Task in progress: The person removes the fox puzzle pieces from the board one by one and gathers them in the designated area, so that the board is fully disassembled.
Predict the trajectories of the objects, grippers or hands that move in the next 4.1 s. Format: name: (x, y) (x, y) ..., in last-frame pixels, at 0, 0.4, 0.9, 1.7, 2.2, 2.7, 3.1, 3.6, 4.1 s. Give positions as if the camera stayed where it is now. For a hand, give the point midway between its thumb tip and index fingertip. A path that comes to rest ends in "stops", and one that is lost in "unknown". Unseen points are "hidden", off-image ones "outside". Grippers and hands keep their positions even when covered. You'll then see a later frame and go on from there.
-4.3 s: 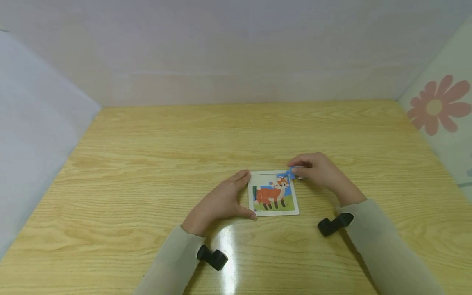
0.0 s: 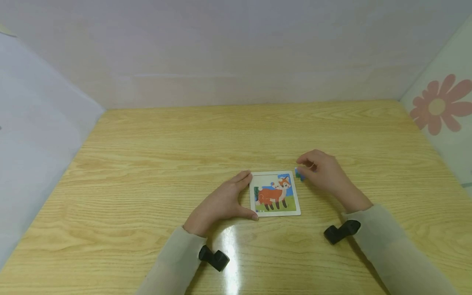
right hand: (292, 166) (283, 174) (276, 179) stops

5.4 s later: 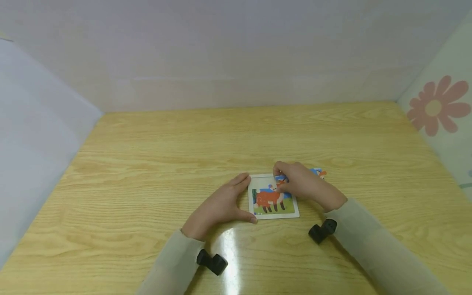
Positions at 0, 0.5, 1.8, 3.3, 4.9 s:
puzzle piece with sky and fox face: (282, 179) (282, 179) (289, 177) (323, 175) (333, 171)
right hand: (270, 185) (269, 182) (277, 173) (312, 171) (324, 167)

